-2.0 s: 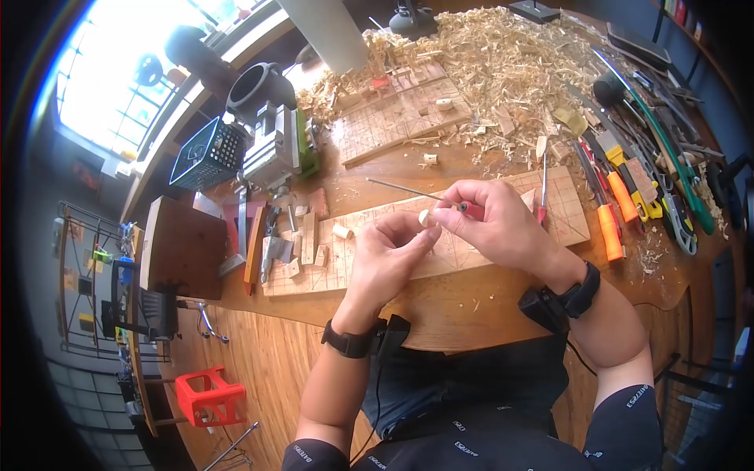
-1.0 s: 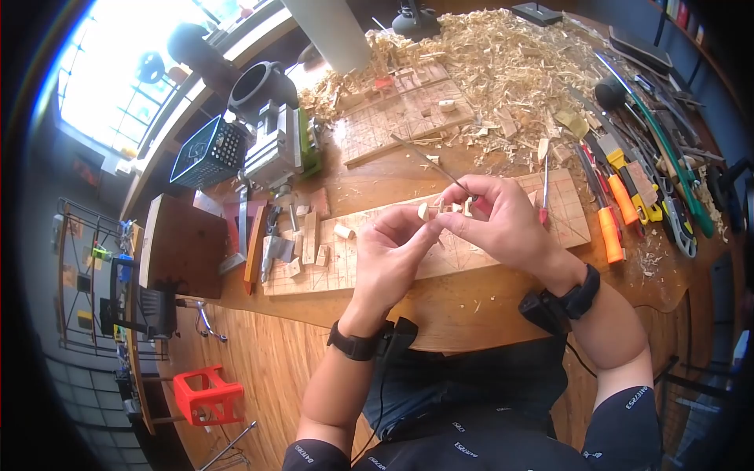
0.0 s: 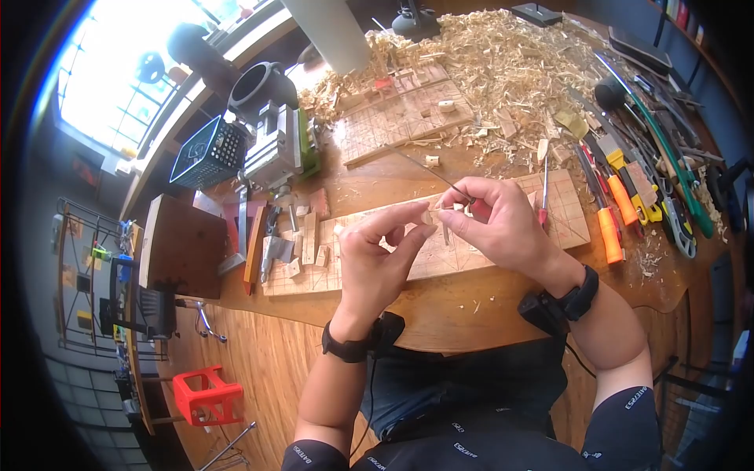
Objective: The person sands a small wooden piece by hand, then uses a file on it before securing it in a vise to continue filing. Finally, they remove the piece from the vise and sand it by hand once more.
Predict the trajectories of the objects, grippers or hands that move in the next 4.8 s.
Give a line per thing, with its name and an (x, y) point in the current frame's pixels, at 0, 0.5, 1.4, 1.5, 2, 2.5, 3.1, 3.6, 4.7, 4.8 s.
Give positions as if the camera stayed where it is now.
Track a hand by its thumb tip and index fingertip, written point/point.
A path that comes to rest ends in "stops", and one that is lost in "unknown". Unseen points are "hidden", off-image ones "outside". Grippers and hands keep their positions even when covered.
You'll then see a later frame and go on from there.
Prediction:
thin metal file with red handle: (441, 179) (443, 180) (435, 188) (436, 187) (441, 184) (444, 167) (477, 166) (462, 150) (443, 185) (443, 186)
small wooden stick assembly with axle and wheels: (444, 223) (445, 221) (443, 210) (443, 210) (443, 209) (441, 216) (431, 202) (436, 215) (439, 224) (441, 228)
left hand: (426, 229)/(422, 206) (427, 227)/(423, 207) (430, 221)/(432, 208) (430, 222)/(432, 207) (429, 219)/(430, 201) (433, 227)/(441, 226) (416, 219)/(416, 215) (412, 219)/(411, 212) (422, 233)/(426, 219) (428, 236)/(434, 220)
right hand: (442, 217)/(444, 211) (443, 215)/(445, 211) (451, 215)/(451, 209) (450, 215)/(450, 210) (447, 214)/(451, 205) (444, 209)/(437, 202) (459, 186)/(445, 178) (459, 183)/(458, 189) (471, 196)/(470, 194) (470, 195)/(467, 192)

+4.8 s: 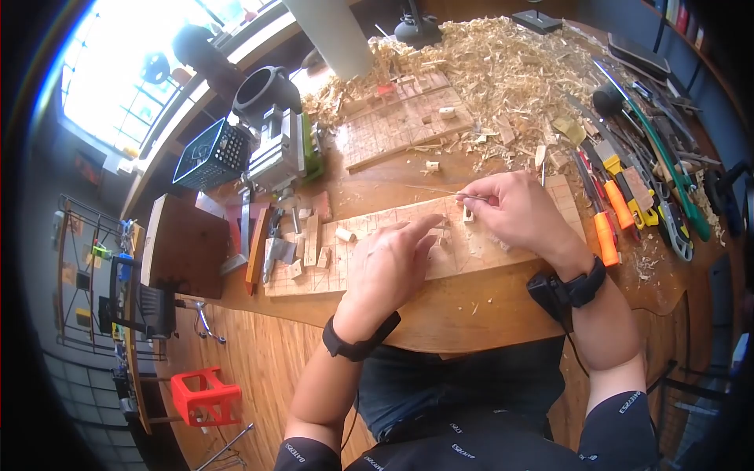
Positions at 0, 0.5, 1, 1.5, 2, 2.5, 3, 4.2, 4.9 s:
thin metal file with red handle: (443, 191) (451, 196) (451, 198) (449, 191) (450, 203) (449, 208) (443, 92) (450, 68) (465, 104)
small wooden stick assembly with axle and wheels: (441, 231) (425, 240) (421, 226) (420, 219) (421, 217) (396, 216) (373, 145) (381, 113) (393, 110)
small slotted wooden block: (468, 214) (468, 214) (468, 214) (468, 214) (468, 214) (462, 224) (437, 113) (401, 117) (401, 117)
left hand: (427, 239)/(433, 224) (421, 237)/(427, 231) (412, 228)/(412, 222) (426, 233)/(414, 239) (419, 229)/(406, 228) (388, 227)/(377, 230) (356, 158)/(353, 158) (366, 119)/(366, 117) (377, 116)/(374, 115)
right hand: (469, 200)/(466, 197) (470, 206)/(471, 202) (469, 207)/(469, 205) (470, 200)/(472, 198) (479, 213)/(468, 204) (477, 223)/(471, 211) (451, 113)/(458, 110) (448, 98)/(452, 104) (467, 127)/(471, 138)

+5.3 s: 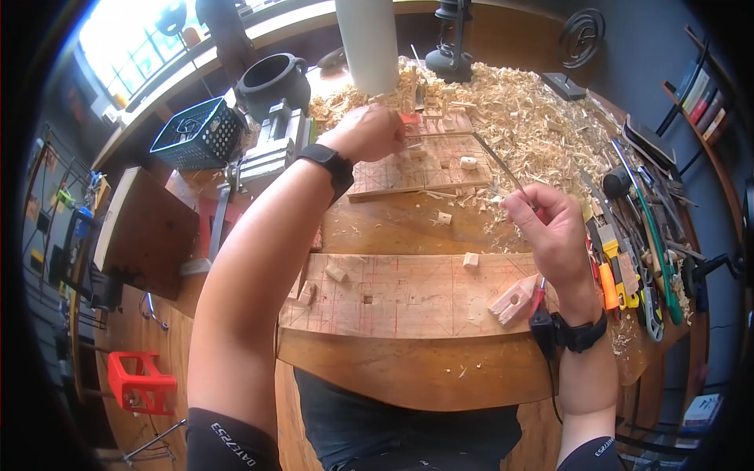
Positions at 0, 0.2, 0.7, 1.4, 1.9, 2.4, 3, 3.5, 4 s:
thin metal file with red handle: (509, 173) (505, 175) (500, 177) (496, 180) (491, 181) (455, 165) (502, 203) (497, 200) (503, 206)
left hand: (395, 145)/(393, 144) (390, 135)/(392, 134) (378, 159)/(375, 152) (381, 153)/(385, 153) (374, 152)/(377, 152) (477, 178)/(504, 191) (498, 224)/(499, 259) (492, 220)/(493, 249) (498, 222)/(498, 251)
right hand: (505, 199)/(505, 209) (504, 199)/(504, 211) (503, 201)/(501, 214) (498, 203)/(500, 216) (498, 202)/(497, 212) (484, 210)/(464, 206) (431, 153)/(429, 137) (414, 155)/(414, 141) (434, 144)/(427, 132)

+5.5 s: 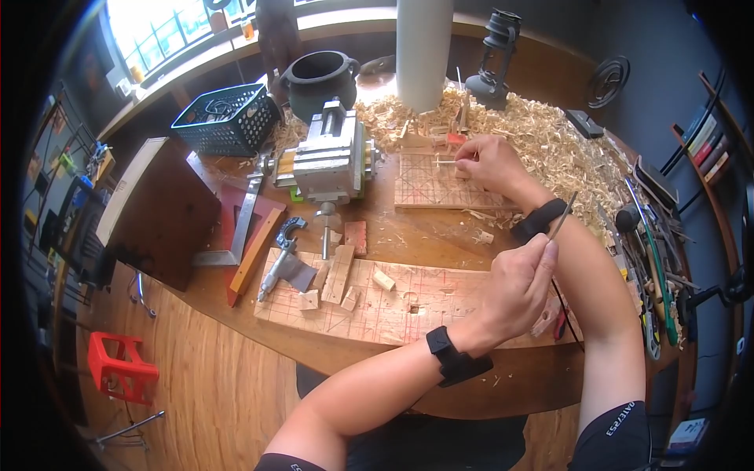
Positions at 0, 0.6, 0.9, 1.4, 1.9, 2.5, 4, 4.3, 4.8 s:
thin metal file with red handle: (556, 230) (555, 227) (555, 226) (520, 217) (509, 199) (496, 194) (536, 246) (439, 217) (395, 127)
small wooden stick assembly with axle and wheels: (445, 164) (423, 167) stops
small slotted wooden block: (462, 174) (462, 174) (462, 174) (482, 169) (537, 215) (540, 219) (485, 305) (442, 262) (383, 162)
left hand: (553, 243)/(543, 267) (551, 241)/(543, 266) (551, 241)/(545, 264) (530, 221)/(537, 248) (535, 216)/(536, 206) (533, 218)/(537, 212) (486, 313)/(477, 300) (451, 274)/(437, 255) (337, 239)/(318, 241)
right hand: (460, 164)/(461, 161) (438, 165)/(438, 161) (450, 152)/(452, 147) (488, 176)/(491, 167) (541, 230)/(547, 217) (507, 259)/(526, 244) (529, 281)/(532, 296) (450, 244)/(459, 260) (387, 153)/(395, 177)

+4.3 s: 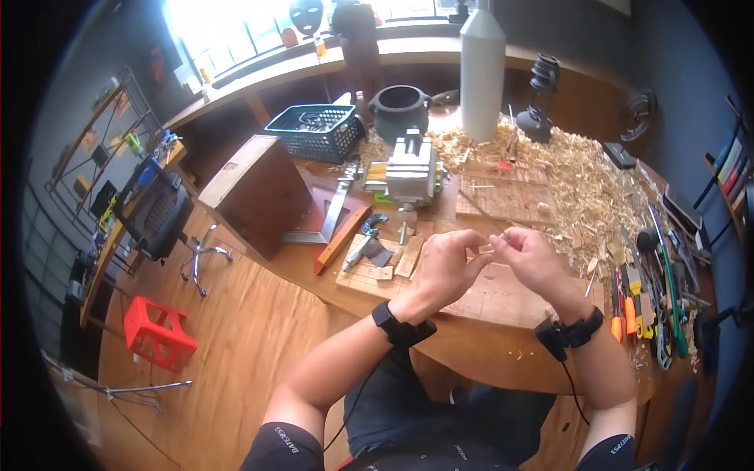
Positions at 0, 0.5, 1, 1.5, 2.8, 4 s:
thin metal file with red handle: (487, 218) (460, 154) (443, 141) (444, 140) (549, 195) (571, 209)
small slotted wooden block: (487, 248) (451, 178) (437, 164) (438, 164) (519, 220) (545, 231)
grey metal vise with green base: (409, 174) (409, 174) (409, 174) (409, 174) (410, 172) (407, 152)
left hand: (492, 257)/(483, 243) (412, 230)/(396, 231) (425, 226)/(407, 231) (404, 230)/(387, 238) (438, 189)/(413, 152) (423, 153)/(406, 128)
right hand: (493, 236)/(499, 252) (454, 172)/(458, 189) (439, 156)/(442, 174) (440, 157)/(442, 174) (529, 214)/(522, 227) (557, 227)/(546, 239)

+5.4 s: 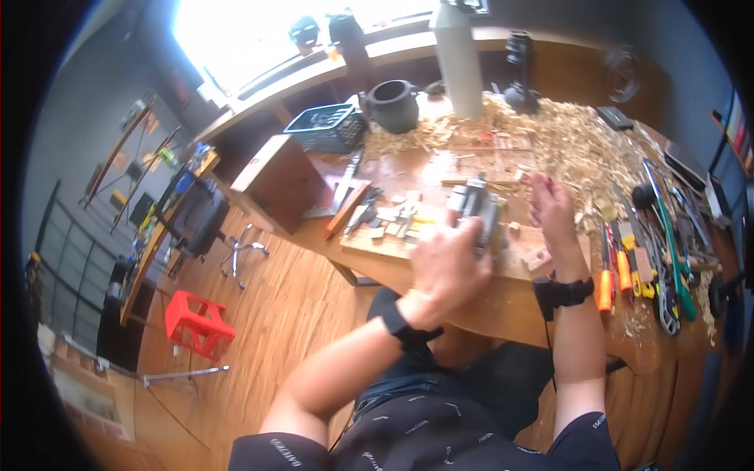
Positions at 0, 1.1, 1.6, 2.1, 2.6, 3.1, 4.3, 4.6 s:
thin metal file with red handle: (536, 165) (538, 181) (548, 178) (546, 179) (549, 180) (541, 180) stops
small slotted wooden block: (522, 177) (525, 193) (533, 194) (528, 197) (523, 196) (517, 196) stops
grey metal vise with green base: (474, 221) (489, 244) (489, 244) (489, 244) (489, 244) (478, 239) stops
left hand: (484, 249)/(475, 229) (393, 208)/(392, 201) (418, 216)/(420, 212) (439, 185)/(437, 179) (494, 175)/(492, 187) (472, 164)/(469, 164) (485, 134)/(468, 171) (503, 141)/(502, 178)
right hand: (531, 172)/(524, 184) (538, 189)/(530, 192) (544, 191)/(536, 194) (539, 193)/(531, 197) (530, 192)/(524, 197) (524, 193)/(519, 198) stops

